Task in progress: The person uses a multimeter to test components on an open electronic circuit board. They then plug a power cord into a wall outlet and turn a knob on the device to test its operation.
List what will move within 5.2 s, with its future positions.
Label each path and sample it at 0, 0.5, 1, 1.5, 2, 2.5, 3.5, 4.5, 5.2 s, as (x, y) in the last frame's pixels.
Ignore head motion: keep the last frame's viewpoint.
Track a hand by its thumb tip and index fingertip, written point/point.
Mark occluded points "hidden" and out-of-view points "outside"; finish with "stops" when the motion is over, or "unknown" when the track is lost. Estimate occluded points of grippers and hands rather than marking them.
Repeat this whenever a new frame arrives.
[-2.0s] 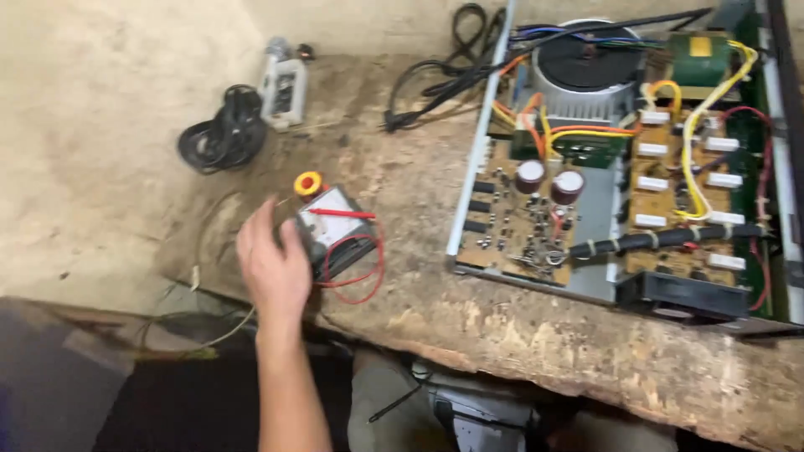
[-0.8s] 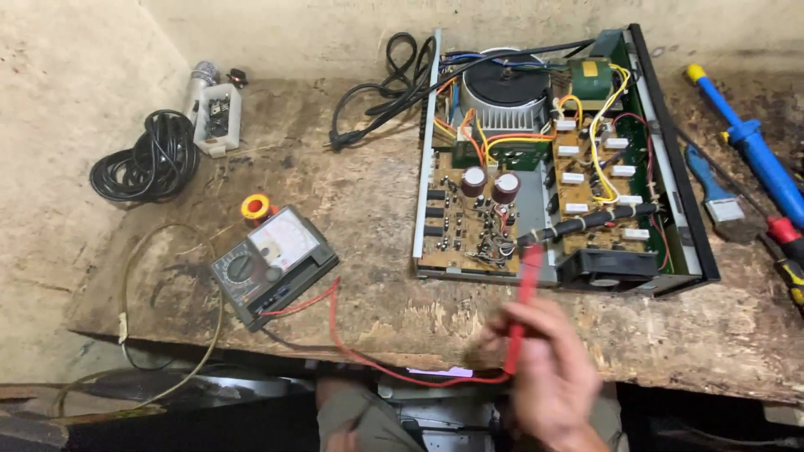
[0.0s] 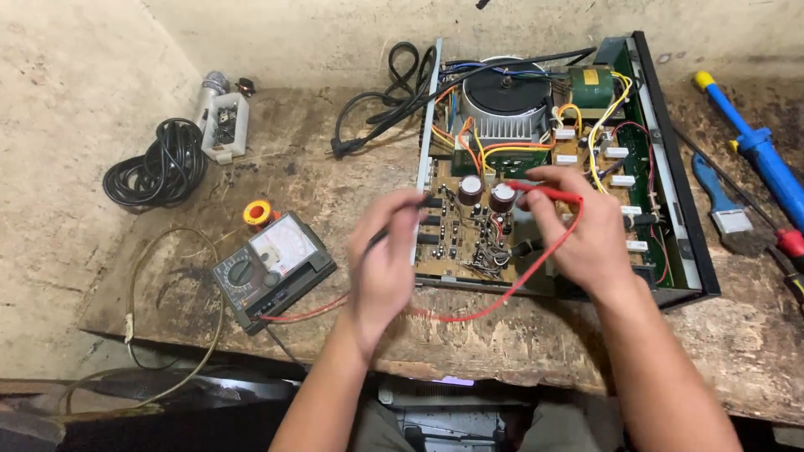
red multimeter probe: (548, 192) (511, 248) (534, 235) (556, 163) (551, 175) (553, 174) (570, 180) (562, 173) (588, 186)
black multimeter probe: (412, 211) (433, 179) (436, 180) (474, 162) (482, 173) (481, 175) (489, 177) (488, 180) (494, 177)
left hand: (396, 225)/(416, 203) (451, 175)/(456, 172) (450, 178)/(454, 171) (491, 161)/(492, 160) (493, 176)/(495, 173) (492, 178)/(496, 174) (493, 181)/(498, 179) (496, 182)/(499, 181) (500, 185)/(502, 178)
right hand: (534, 194)/(528, 175) (496, 242)/(483, 228) (506, 224)/(501, 219) (539, 158)/(535, 152) (537, 170)/(528, 164) (539, 171)/(528, 164) (562, 176)/(551, 171) (544, 173)/(534, 165) (592, 183)/(578, 177)

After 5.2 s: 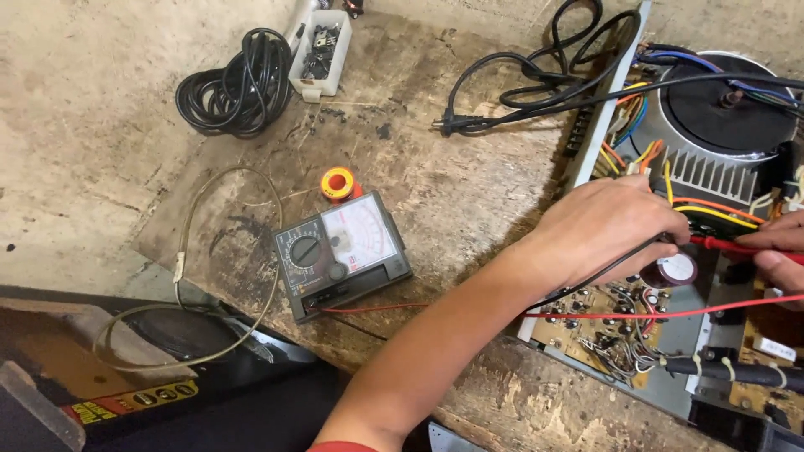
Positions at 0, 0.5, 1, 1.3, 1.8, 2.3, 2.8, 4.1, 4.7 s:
red multimeter probe: (747, 250) (735, 245) (789, 258) (798, 306) (780, 298) (778, 298) (768, 296) (778, 300) (771, 305)
black multimeter probe: (668, 237) (667, 236) (667, 238) (664, 256) (656, 281) stops
left hand: (675, 254)/(679, 242) (674, 254)/(679, 243) (680, 254)/(690, 251) (680, 274)/(693, 274) (669, 302)/(676, 295) (667, 304)/(670, 296) stops
right hand: (764, 255)/(743, 238) (757, 252)/(732, 238) (782, 261)/(772, 246) (777, 303)/(756, 298) (756, 300)/(737, 295) (752, 299)/(734, 294) (745, 300)/(723, 294) (750, 300)/(728, 294) (745, 309)/(723, 300)

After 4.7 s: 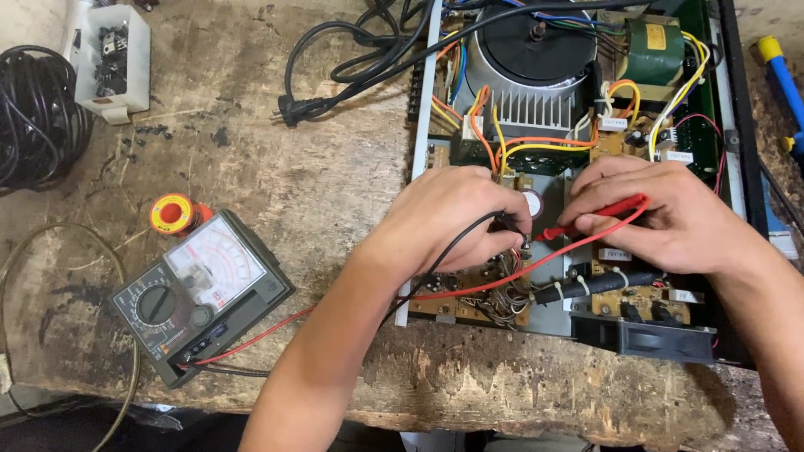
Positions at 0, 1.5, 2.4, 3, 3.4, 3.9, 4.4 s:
right hand: (578, 227)/(563, 223) (581, 228)/(564, 222) (580, 225)/(565, 221) (581, 219)/(566, 215) (580, 219)/(565, 214) (578, 219)/(564, 214) (584, 211)/(570, 209)

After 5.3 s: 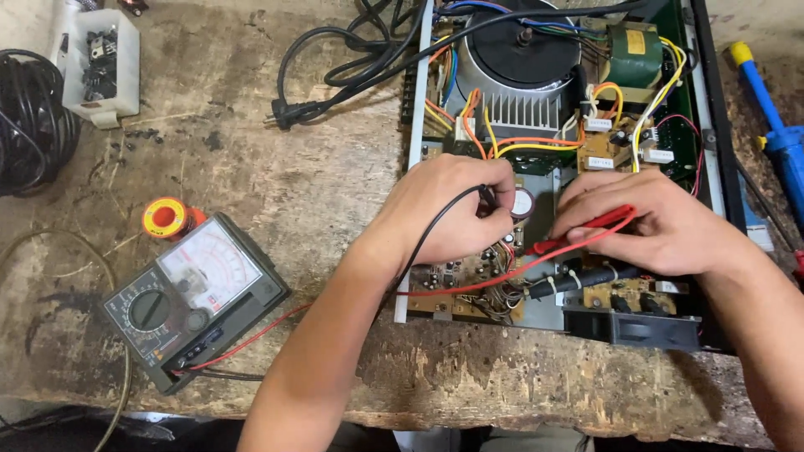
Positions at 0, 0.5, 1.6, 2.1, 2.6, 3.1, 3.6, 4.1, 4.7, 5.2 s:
red multimeter probe: (582, 230) (579, 226) (530, 282) (517, 284) stops
black multimeter probe: (487, 197) (488, 196) (394, 296) (439, 353) (440, 343) (439, 349) (443, 338) (443, 338) (442, 346) (441, 347)
left hand: (501, 210)/(502, 210) (500, 209)/(501, 208) (431, 283)/(431, 277) (451, 349)/(449, 336) (455, 343)/(451, 328) (452, 348)/(452, 335) (454, 343)/(453, 328) (455, 344)/(454, 329) (453, 349)/(458, 338) (453, 351)/(455, 336)
right hand: (571, 240)/(554, 235) (569, 237)/(548, 229) (507, 288)/(501, 277) (497, 296)/(491, 290) (498, 297)/(494, 295) (501, 296)/(496, 294) (498, 296)/(493, 288) (498, 297)/(490, 290) (503, 292)/(499, 294) (502, 293)/(499, 294)

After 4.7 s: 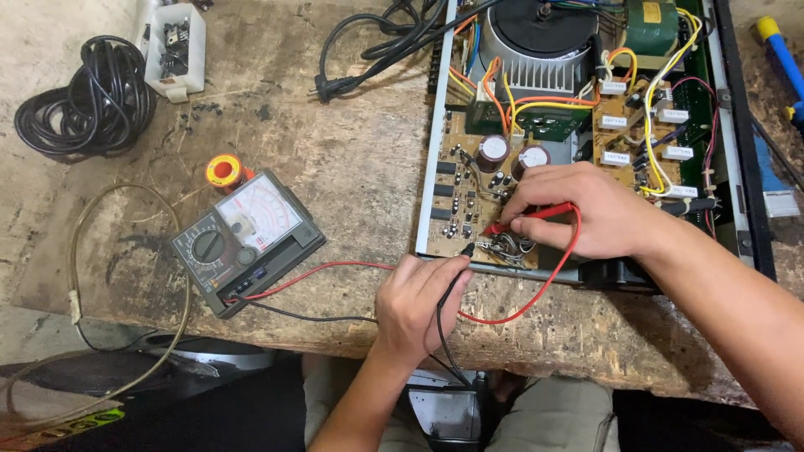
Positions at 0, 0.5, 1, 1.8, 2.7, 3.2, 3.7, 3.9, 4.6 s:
red multimeter probe: (530, 218) (530, 218) (529, 219) (459, 357) (410, 278) (406, 274) (400, 277) (401, 273) (397, 271)
black multimeter probe: (456, 271) (455, 270) (455, 273) (446, 297) (410, 220) (410, 215) (404, 213) stops
white wire connector: (492, 251) (492, 251) (492, 251) (492, 251) (490, 239) (489, 232) (550, 228) (592, 235) (591, 129)
left hand: (466, 273)/(470, 263) (466, 274)/(468, 261) (466, 276)/(470, 265) (456, 325)/(460, 287) (426, 238)/(423, 217) (424, 235)/(422, 220) (417, 238)/(413, 212) (416, 235)/(415, 210) (411, 237)/(408, 210)
right hand: (512, 222)/(510, 227) (511, 222)/(510, 226) (513, 223)/(508, 225) (480, 336)/(466, 320) (493, 236)/(488, 230) (501, 227)/(501, 226) (555, 225)/(540, 221) (584, 233)/(576, 237) (574, 140)/(586, 134)

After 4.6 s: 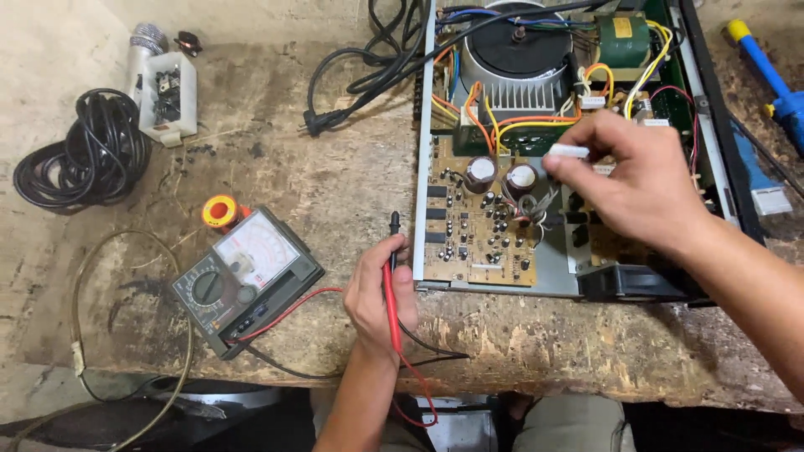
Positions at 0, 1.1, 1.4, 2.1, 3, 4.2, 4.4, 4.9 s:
white wire connector: (568, 152) (494, 283) stops

